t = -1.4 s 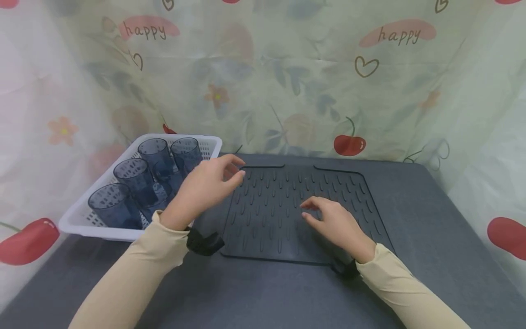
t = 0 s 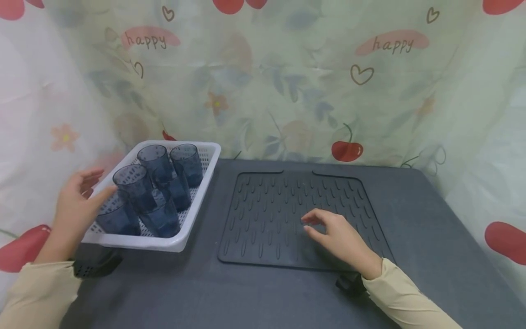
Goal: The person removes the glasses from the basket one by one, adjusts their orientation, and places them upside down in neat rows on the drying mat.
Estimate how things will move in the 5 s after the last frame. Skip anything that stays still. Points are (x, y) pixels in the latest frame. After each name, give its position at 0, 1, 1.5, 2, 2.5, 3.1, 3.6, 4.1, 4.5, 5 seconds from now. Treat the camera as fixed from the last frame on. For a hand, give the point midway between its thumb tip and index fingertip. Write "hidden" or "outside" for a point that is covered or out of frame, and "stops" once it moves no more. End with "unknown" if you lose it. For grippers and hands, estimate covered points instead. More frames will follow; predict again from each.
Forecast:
blue translucent glass: (116, 215) (116, 215) (116, 215) (118, 214) (118, 213) (113, 210) (105, 203) (92, 188) (103, 173) (153, 165)
left hand: (115, 175) (120, 188) (125, 193) (126, 196) (126, 198) (119, 194) (103, 181) (89, 166) (99, 156) (140, 151)

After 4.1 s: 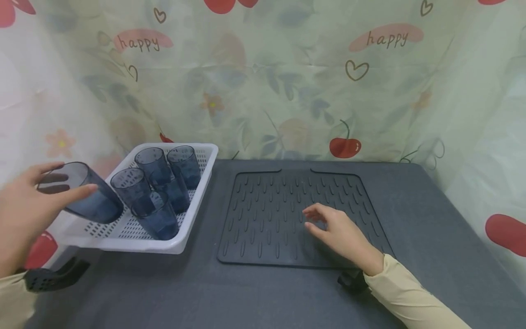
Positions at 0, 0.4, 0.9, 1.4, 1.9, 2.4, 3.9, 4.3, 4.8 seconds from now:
blue translucent glass: (85, 193) (94, 178) (142, 168) (182, 169) (212, 176) (235, 178) (261, 185) (264, 184) (266, 184)
left hand: (85, 171) (93, 160) (134, 154) (171, 156) (199, 161) (220, 164) (245, 170) (248, 169) (250, 169)
right hand: (302, 217) (302, 211) (305, 205) unknown

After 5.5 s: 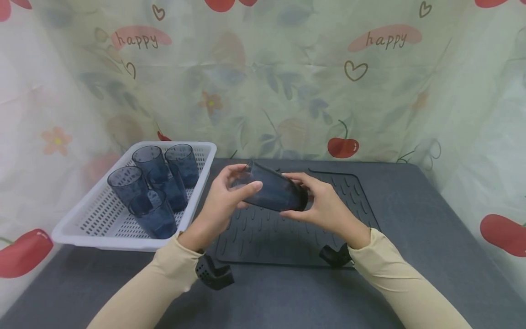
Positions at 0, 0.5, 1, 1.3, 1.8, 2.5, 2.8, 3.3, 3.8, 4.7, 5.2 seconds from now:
blue translucent glass: (270, 188) (278, 199) (283, 206) (287, 206) (288, 205) (291, 203) (292, 202) (297, 201) (305, 196) (324, 181) (333, 169)
left hand: (254, 174) (260, 195) (271, 211) (280, 217) (289, 216) (281, 215) (276, 217) (270, 237) (269, 242) stops
right hand: (281, 194) (292, 196) (297, 191) (293, 189) (291, 188) (295, 186) (296, 186) (301, 184) (309, 180) (327, 164) (335, 152)

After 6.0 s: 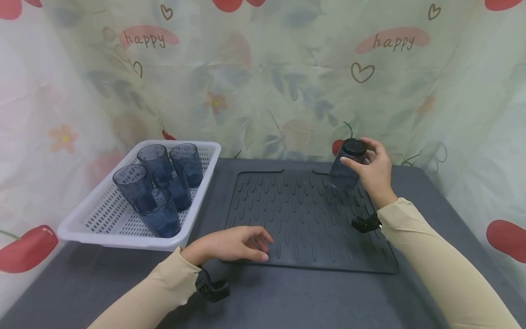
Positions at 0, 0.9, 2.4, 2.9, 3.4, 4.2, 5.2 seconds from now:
blue translucent glass: (348, 164) (351, 175) stops
left hand: (270, 247) (269, 246) (272, 247) (271, 245) (268, 236) (248, 200) (196, 182)
right hand: (348, 148) (353, 158) stops

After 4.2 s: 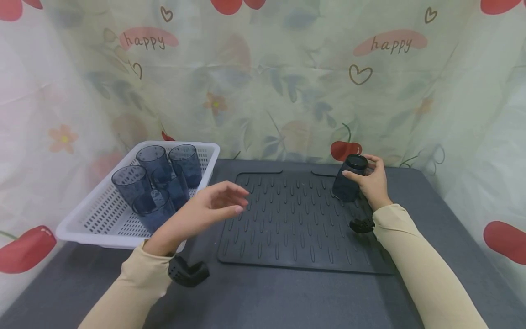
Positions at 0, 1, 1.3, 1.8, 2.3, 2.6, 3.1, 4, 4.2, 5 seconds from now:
left hand: (246, 201) (195, 182) (180, 181) (160, 183) (155, 185) (157, 186) (161, 187) (162, 191) stops

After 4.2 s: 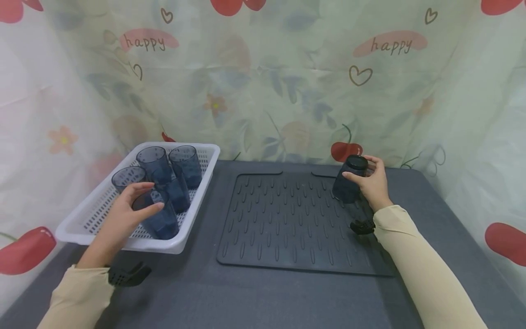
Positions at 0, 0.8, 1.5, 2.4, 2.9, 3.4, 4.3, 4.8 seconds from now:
blue translucent glass: (158, 215) (158, 215) (158, 215) (159, 215) (159, 215) (158, 214) (153, 211) (145, 198)
left hand: (162, 191) (162, 192) (164, 194) (168, 198) (168, 198) (168, 198) (161, 192) (150, 180)
right hand: (352, 163) (353, 163) (352, 162) (352, 163) (352, 163) (352, 163) (354, 158) (360, 152)

